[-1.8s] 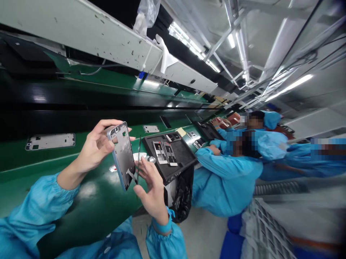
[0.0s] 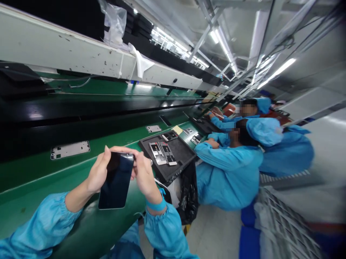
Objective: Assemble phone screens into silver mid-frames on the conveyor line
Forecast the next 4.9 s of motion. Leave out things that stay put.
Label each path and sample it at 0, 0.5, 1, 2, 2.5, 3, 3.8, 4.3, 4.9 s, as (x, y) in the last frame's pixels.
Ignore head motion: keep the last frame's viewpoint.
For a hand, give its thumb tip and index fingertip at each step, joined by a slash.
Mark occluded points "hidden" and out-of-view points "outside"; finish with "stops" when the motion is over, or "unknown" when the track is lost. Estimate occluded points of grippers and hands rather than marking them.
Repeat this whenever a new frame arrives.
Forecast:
silver phone mid-frame: (116, 180) (121, 194) (104, 168) (137, 127) hidden hidden hidden hidden hidden
black phone screen: (116, 180) (120, 193) (104, 166) (134, 126) (145, 124) stops
silver phone mid-frame: (153, 129) (153, 129) (153, 129) (153, 129) (153, 129) (143, 142) (112, 184) (131, 165) (100, 170)
black phone screen: (168, 153) (168, 153) (168, 153) (168, 153) (168, 149) (171, 151) (149, 152) (148, 151) (108, 130)
left hand: (110, 144)/(129, 154) (122, 158)/(132, 162) (77, 132)/(98, 134) (135, 107)/(136, 109) (157, 114)/(156, 116) unknown
right hand: (136, 155)/(122, 154) (134, 159)/(126, 172) (120, 185)/(122, 203) (169, 152)/(163, 150) (167, 156)/(172, 149) (169, 156)/(178, 150) (154, 157)/(149, 161) (156, 149)/(150, 149) (117, 171)/(118, 176)

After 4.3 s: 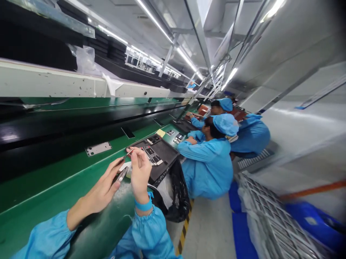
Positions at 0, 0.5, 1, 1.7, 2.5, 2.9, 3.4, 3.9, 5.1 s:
silver phone mid-frame: (121, 175) (90, 185) (99, 204) (107, 199) (101, 172) (94, 174) (91, 175) (90, 175) (102, 190)
black phone screen: (128, 155) (92, 144) (106, 156) (144, 167) (107, 184) (106, 185) (110, 185) (109, 185) (95, 188)
left hand: (121, 184)/(127, 164) (66, 143)/(91, 140) (68, 155)/(103, 148) (55, 156)/(91, 150) (55, 154)/(77, 144) (55, 157)/(74, 145) (55, 156)/(69, 146) (54, 157)/(68, 146) (84, 157)/(106, 162)
right hand: (133, 153)/(130, 154) (106, 182)/(107, 186) (128, 167)/(113, 167) (142, 190)/(124, 171) (111, 208)/(105, 183) (110, 211)/(104, 183) (113, 213)/(107, 183) (113, 214)/(106, 185) unknown

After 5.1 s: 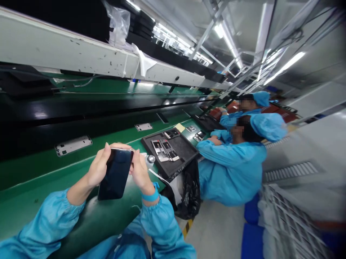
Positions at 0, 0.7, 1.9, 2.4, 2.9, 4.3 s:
silver phone mid-frame: (115, 173) (97, 157) (124, 133) hidden hidden hidden
black phone screen: (115, 173) (96, 157) (121, 133) (133, 129) (144, 125) (144, 125)
silver phone mid-frame: (143, 127) (143, 127) (143, 127) (143, 127) (151, 125) (130, 165)
black phone screen: (170, 150) (170, 150) (170, 150) (172, 148) (174, 149) (136, 150)
left hand: (108, 141)/(127, 150) (74, 125)/(94, 126) (118, 111)/(123, 114) unknown

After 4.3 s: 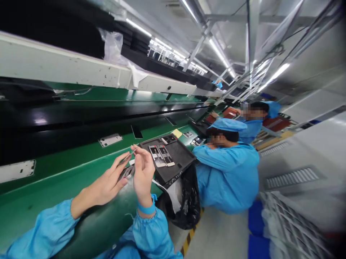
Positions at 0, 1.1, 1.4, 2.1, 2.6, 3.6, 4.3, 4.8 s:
silver phone mid-frame: (128, 171) (103, 172) (109, 182) (114, 196) (118, 169) (103, 166) (102, 162) (109, 189)
black phone screen: (130, 155) (103, 140) (110, 147) (144, 160) (128, 169) (116, 174) (97, 160) (105, 184)
left hand: (127, 180)/(133, 157) (72, 134)/(101, 132) (78, 139)/(109, 139) (63, 148)/(105, 146) (67, 136)/(88, 127) (65, 143)/(80, 133) (86, 143)/(94, 134) (102, 151)/(118, 157)
right hand: (138, 153)/(135, 151) (110, 175)/(115, 178) unknown

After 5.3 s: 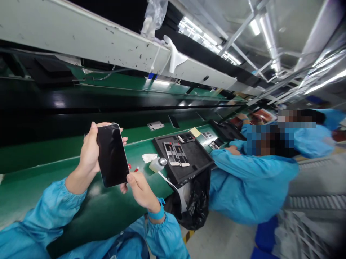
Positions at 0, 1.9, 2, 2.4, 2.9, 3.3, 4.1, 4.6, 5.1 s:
black phone screen: (112, 155) (161, 122) stops
silver phone mid-frame: (156, 125) (177, 119) (173, 121) (148, 135) (126, 174) (136, 163) (111, 173) (116, 163) (111, 149)
black phone screen: (181, 154) (196, 154) (199, 153) (190, 146) (142, 143) (144, 149) (132, 141) (152, 156) (132, 162)
left hand: (96, 120)/(112, 126) (189, 114)/(187, 111) unknown
right hand: (129, 172)/(125, 191) (193, 152)/(195, 157) (199, 151)/(198, 156) (200, 146)/(190, 149) (157, 150)/(153, 136) (160, 139)/(156, 142) unknown

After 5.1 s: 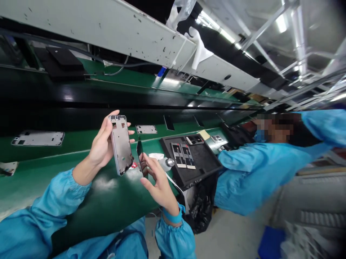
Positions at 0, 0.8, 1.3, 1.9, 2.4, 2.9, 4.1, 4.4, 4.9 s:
silver phone mid-frame: (122, 145) (126, 154) (122, 153) (124, 160) (124, 149) (137, 182) (115, 148) (111, 148) (108, 158)
black phone screen: (142, 160) (136, 155) (131, 158) (128, 158) (123, 149) (137, 182) (115, 148) (111, 148) (108, 158)
left hand: (112, 116)/(119, 113) (126, 133)/(126, 123) (127, 139)/(125, 125) (128, 152)/(130, 132) (119, 134)/(132, 119) (140, 148)/(154, 156) (89, 110)/(112, 115) (80, 110)/(104, 113) (65, 118)/(108, 122)
right hand: (139, 178)/(142, 153) (131, 180)/(136, 149) (124, 180)/(131, 145) (118, 186)/(129, 148) (110, 173)/(118, 146) (161, 158)/(133, 154) (122, 168)/(122, 187) (104, 187)/(102, 198) (130, 179)/(124, 200)

